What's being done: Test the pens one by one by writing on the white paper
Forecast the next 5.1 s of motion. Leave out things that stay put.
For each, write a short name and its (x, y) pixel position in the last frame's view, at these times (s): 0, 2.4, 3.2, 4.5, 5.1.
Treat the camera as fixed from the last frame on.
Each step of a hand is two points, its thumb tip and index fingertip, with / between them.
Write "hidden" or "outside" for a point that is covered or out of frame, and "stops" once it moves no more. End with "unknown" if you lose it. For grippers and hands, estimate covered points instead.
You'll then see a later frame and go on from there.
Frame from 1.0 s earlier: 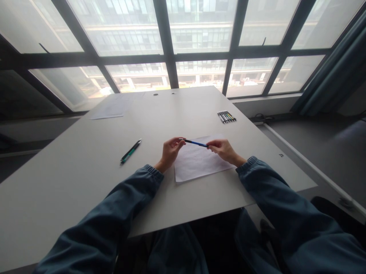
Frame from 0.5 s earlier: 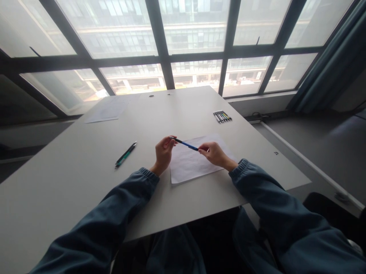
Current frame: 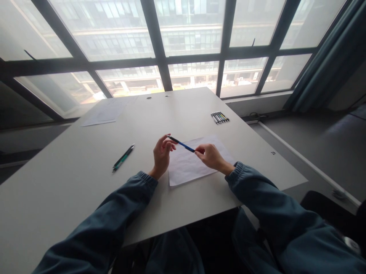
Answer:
blue pen with black grip: (184, 145) (224, 117) hidden hidden hidden
black pen: (123, 156) (123, 156) (123, 156) (124, 154) (121, 142)
left hand: (171, 142)/(171, 135) (176, 147)/(181, 152) (182, 154)/(183, 147) (135, 148)/(134, 147) (125, 130)/(123, 128)
right hand: (196, 152)/(195, 153) (216, 124)/(217, 122) (202, 151)/(199, 149) (202, 147)/(201, 148) (202, 144)/(201, 145)

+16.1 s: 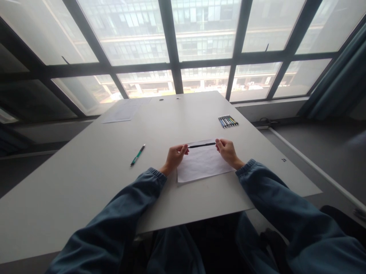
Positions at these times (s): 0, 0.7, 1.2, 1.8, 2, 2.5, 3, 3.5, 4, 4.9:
left hand: (188, 145)/(189, 153) (191, 148)/(190, 143) (191, 151)/(191, 154) (193, 151)/(191, 143) (192, 150)/(191, 146) (191, 149)/(191, 149) (191, 149)/(191, 145) (191, 149)/(190, 149) stops

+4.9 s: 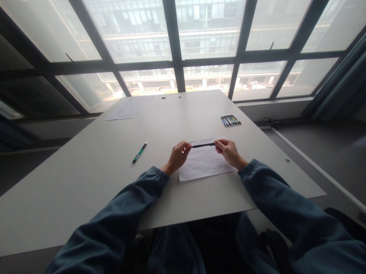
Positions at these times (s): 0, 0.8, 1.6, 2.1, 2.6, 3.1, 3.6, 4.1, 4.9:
black pen: (204, 145) (207, 143) (209, 144) (222, 132) (208, 145) (208, 148) stops
thin pen ink refill: hidden hidden (196, 147) (196, 143) (202, 150) (203, 152) (202, 153) (206, 152) (208, 153)
left hand: (192, 146)/(191, 150) (189, 145)/(193, 142) (194, 148)/(194, 149) (190, 145)/(190, 146) (195, 152)/(195, 154) (196, 153)/(196, 154) (197, 153)/(197, 154) (195, 152)/(194, 154) (188, 146)/(192, 142)
right hand: (215, 141)/(215, 145) (217, 140)/(217, 144) (219, 140)/(219, 143) (231, 132)/(231, 134) (215, 145)/(214, 144) (216, 147)/(215, 147) (206, 154)/(205, 155) (212, 152)/(211, 154) (209, 151)/(212, 155)

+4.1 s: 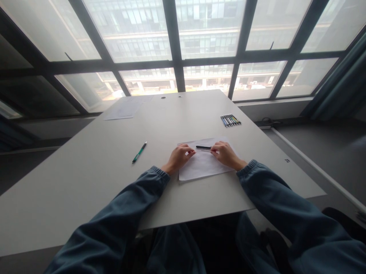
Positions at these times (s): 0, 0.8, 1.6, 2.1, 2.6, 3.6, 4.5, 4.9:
left hand: (195, 152)/(195, 154) (189, 146)/(192, 142) (189, 149)/(190, 141) (183, 144)/(184, 139) (184, 145)/(187, 137) (195, 155)/(195, 155) stops
right hand: (212, 151)/(211, 153) (210, 150)/(212, 154) (212, 147)/(214, 153) (226, 141)/(222, 139) (224, 141)/(220, 139) (211, 154)/(211, 155) (211, 152)/(211, 154) (208, 154)/(207, 155)

